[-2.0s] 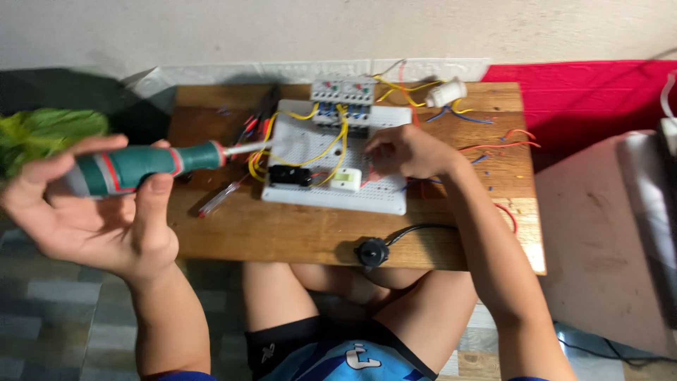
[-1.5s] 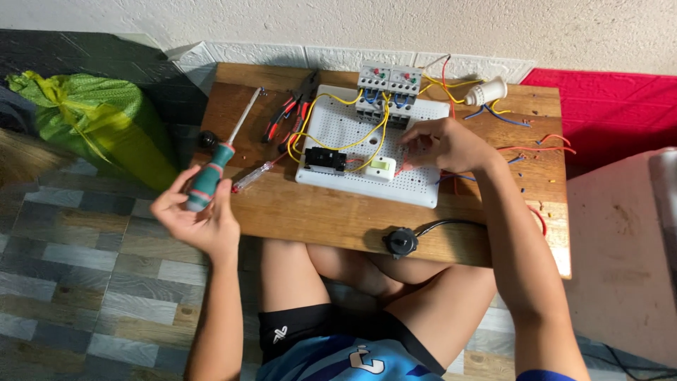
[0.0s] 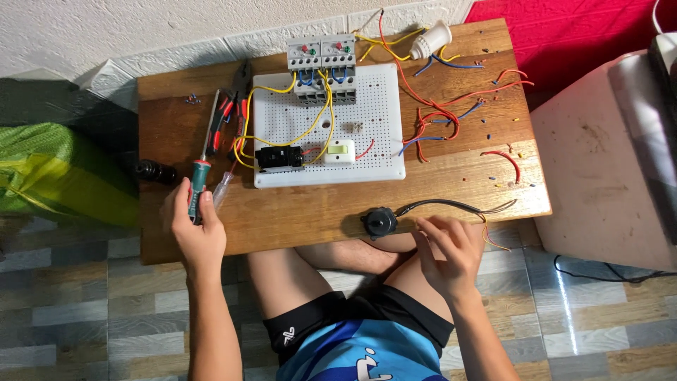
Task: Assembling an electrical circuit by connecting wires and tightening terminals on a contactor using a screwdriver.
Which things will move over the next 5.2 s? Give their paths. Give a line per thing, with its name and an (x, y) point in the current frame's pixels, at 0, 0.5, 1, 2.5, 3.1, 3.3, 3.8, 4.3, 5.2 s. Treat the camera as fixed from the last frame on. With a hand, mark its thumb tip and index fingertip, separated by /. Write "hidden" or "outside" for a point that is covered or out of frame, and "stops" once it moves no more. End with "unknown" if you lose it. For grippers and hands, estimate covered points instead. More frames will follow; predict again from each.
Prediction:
clear tester screwdriver with red cap: (223, 184) (225, 190) (220, 200) (342, 101) (344, 98) (343, 97) (342, 93) stops
round black motor with cable: (380, 221) (379, 220) (398, 203) (398, 196) stops
left hand: (204, 192)/(188, 181) (233, 197)/(214, 197) (221, 206)/(209, 210) (342, 97)/(332, 79) (346, 97)/(334, 75) (348, 94)/(334, 73) (355, 93)/(344, 60) (335, 84)/(336, 59) (334, 87)/(334, 60)
right hand: (417, 228)/(416, 221) (411, 190)/(413, 177) (428, 168)/(430, 156) (353, 131)/(353, 133) (355, 136)/(352, 133) (357, 138)/(353, 133) (357, 136)/(352, 134) (356, 142)/(353, 137) (356, 134)/(358, 141)

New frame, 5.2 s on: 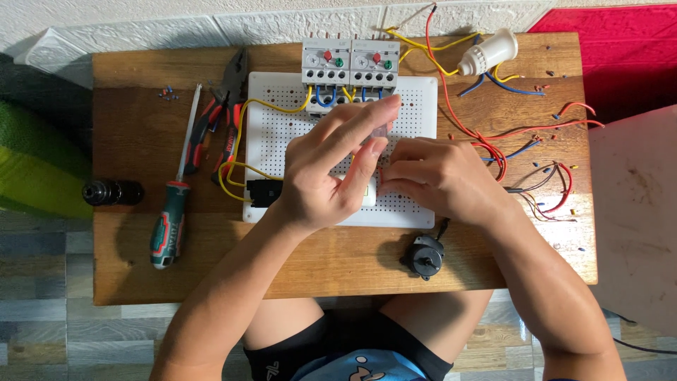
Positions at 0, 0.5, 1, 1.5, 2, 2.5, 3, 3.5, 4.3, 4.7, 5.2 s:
clear tester screwdriver with red cap: (379, 132) (368, 123) (367, 120) (359, 118) (356, 114) (355, 111) (353, 110) (353, 109) (333, 119) (340, 137) (359, 106)
short red wire: hidden hidden hidden hidden hidden hidden hidden hidden (377, 192) (381, 188) (379, 172)
left hand: (376, 137)/(385, 105) (377, 122)/(372, 94) (374, 118)/(368, 89) (367, 118)/(359, 92) (365, 116)/(358, 84) (364, 112)/(359, 80) (361, 111)/(356, 77) (362, 109)/(356, 77) (334, 128)/(323, 88) (344, 155)/(384, 136) (355, 131)/(382, 121)
right hand: (384, 178)/(385, 187) (371, 194)/(387, 151) (368, 187)/(372, 152) (373, 186)/(369, 182) (380, 186)/(370, 178) (379, 184)/(374, 176) (377, 173)/(390, 171) (386, 172)/(368, 173) (392, 183)/(381, 178) (393, 184)/(392, 181) (383, 170)/(390, 172)

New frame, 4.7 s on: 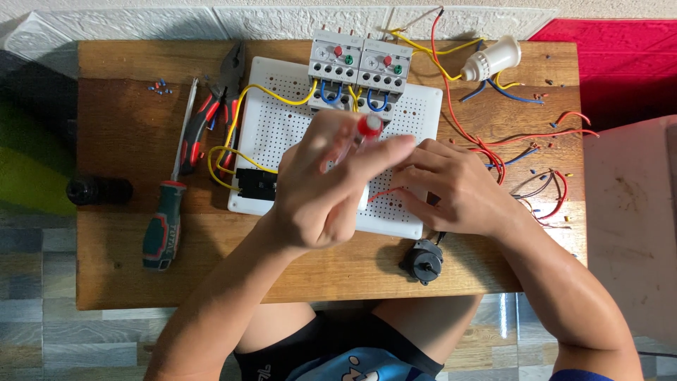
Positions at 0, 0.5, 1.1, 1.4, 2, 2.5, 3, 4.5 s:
clear tester screwdriver with red cap: (353, 143) (368, 110) (352, 97) (353, 95) (344, 94) (347, 94) stops
short red wire: (384, 193) (382, 177) (379, 175) (374, 176) hidden hidden hidden hidden
left hand: (357, 162)/(398, 144) (363, 136)/(390, 126) (346, 126)/(383, 109) (350, 126)/(384, 105) (342, 120)/(375, 105) (346, 119)/(375, 101) stops
right hand: (397, 190)/(395, 186) (386, 175)/(393, 177) (384, 174)/(388, 164) (375, 176)/(379, 171) (401, 189)/(371, 179) (405, 192)/(373, 182) (393, 196)/(369, 194) (370, 190)/(364, 180)

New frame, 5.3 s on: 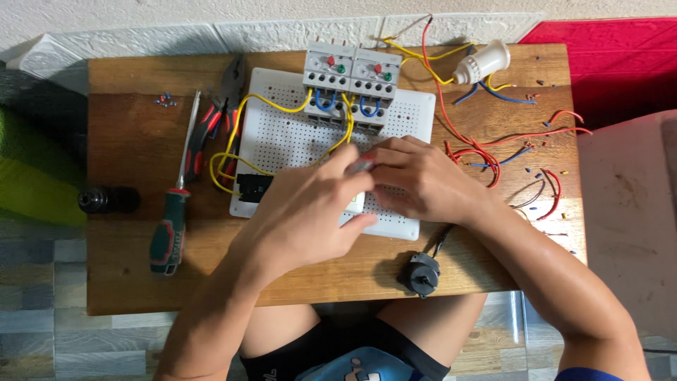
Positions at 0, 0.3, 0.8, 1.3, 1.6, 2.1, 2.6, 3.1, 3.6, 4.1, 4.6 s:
clear tester screwdriver with red cap: (359, 166) (354, 158) (353, 156) (356, 156) (355, 156) (355, 157) (356, 156) (355, 158) (354, 157) (355, 156) (344, 133)
left hand: (376, 222)/(358, 195) (352, 217)/(344, 190) (357, 221)/(346, 190) (357, 218)/(346, 191) (352, 215)/(345, 191) (353, 216)/(345, 191) (354, 218)/(345, 193) (354, 218)/(345, 193) (353, 218)/(345, 193) (353, 216)/(345, 189) (370, 183)/(374, 150)
right hand: (369, 193)/(369, 183) (372, 188)/(369, 189) (369, 180)/(368, 178) (375, 183)/(371, 161) (370, 186)/(366, 164) (376, 176)/(370, 177) (376, 181)/(365, 186) (365, 177)/(374, 177) (363, 178)/(366, 172) (367, 179)/(362, 172) (366, 190)/(359, 165)

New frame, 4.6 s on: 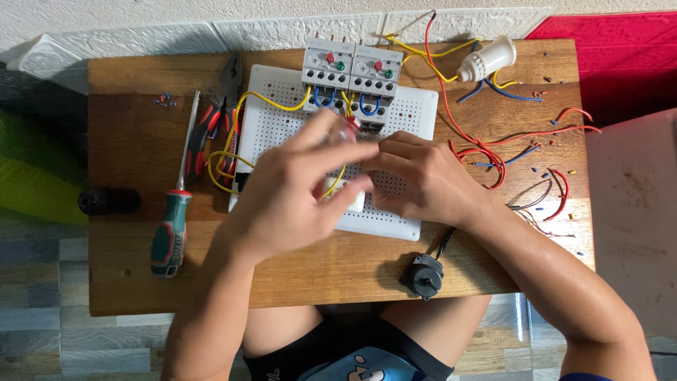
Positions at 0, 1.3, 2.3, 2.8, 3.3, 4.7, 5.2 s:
clear tester screwdriver with red cap: (345, 134) (366, 142) hidden hidden hidden hidden (376, 148)
left hand: (372, 186)/(376, 152) (374, 152)/(370, 116) (388, 150)/(407, 124) (401, 155)/(407, 137) (404, 159)/(403, 133) (394, 147)/(397, 126) (390, 145)/(386, 120)
right hand: (368, 191)/(362, 166) (370, 185)/(365, 150) (371, 188)/(371, 161) (378, 190)/(377, 165) stops

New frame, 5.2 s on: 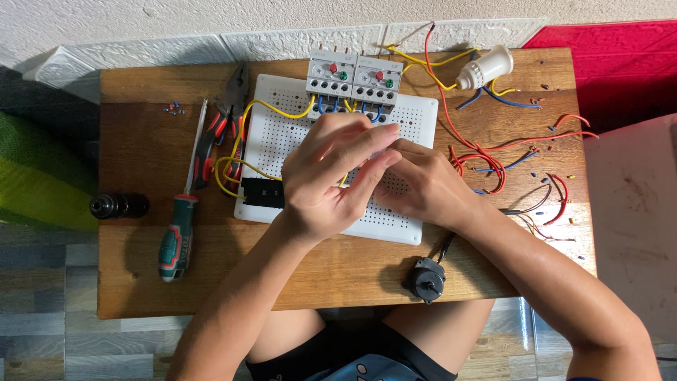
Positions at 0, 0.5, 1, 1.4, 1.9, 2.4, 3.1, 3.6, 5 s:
clear tester screwdriver with red cap: (378, 155) (377, 157) (378, 154) (378, 152) (384, 169) (369, 166) (377, 155) (387, 160) (393, 160)
left hand: (391, 151)/(387, 128) (382, 152)/(391, 129) (386, 152)/(396, 132) (386, 152)/(388, 129) (398, 171)/(394, 139) (364, 152)/(362, 115) (393, 165)/(380, 129) (392, 173)/(387, 132) (388, 167)/(399, 140)
right hand: (372, 185)/(380, 168) (378, 184)/(378, 168) (374, 184)/(376, 163) (384, 186)/(378, 169) (397, 183)/(384, 162) (394, 150)/(374, 129) (389, 133)/(390, 131) (380, 133)/(404, 130) (400, 140)/(403, 152)

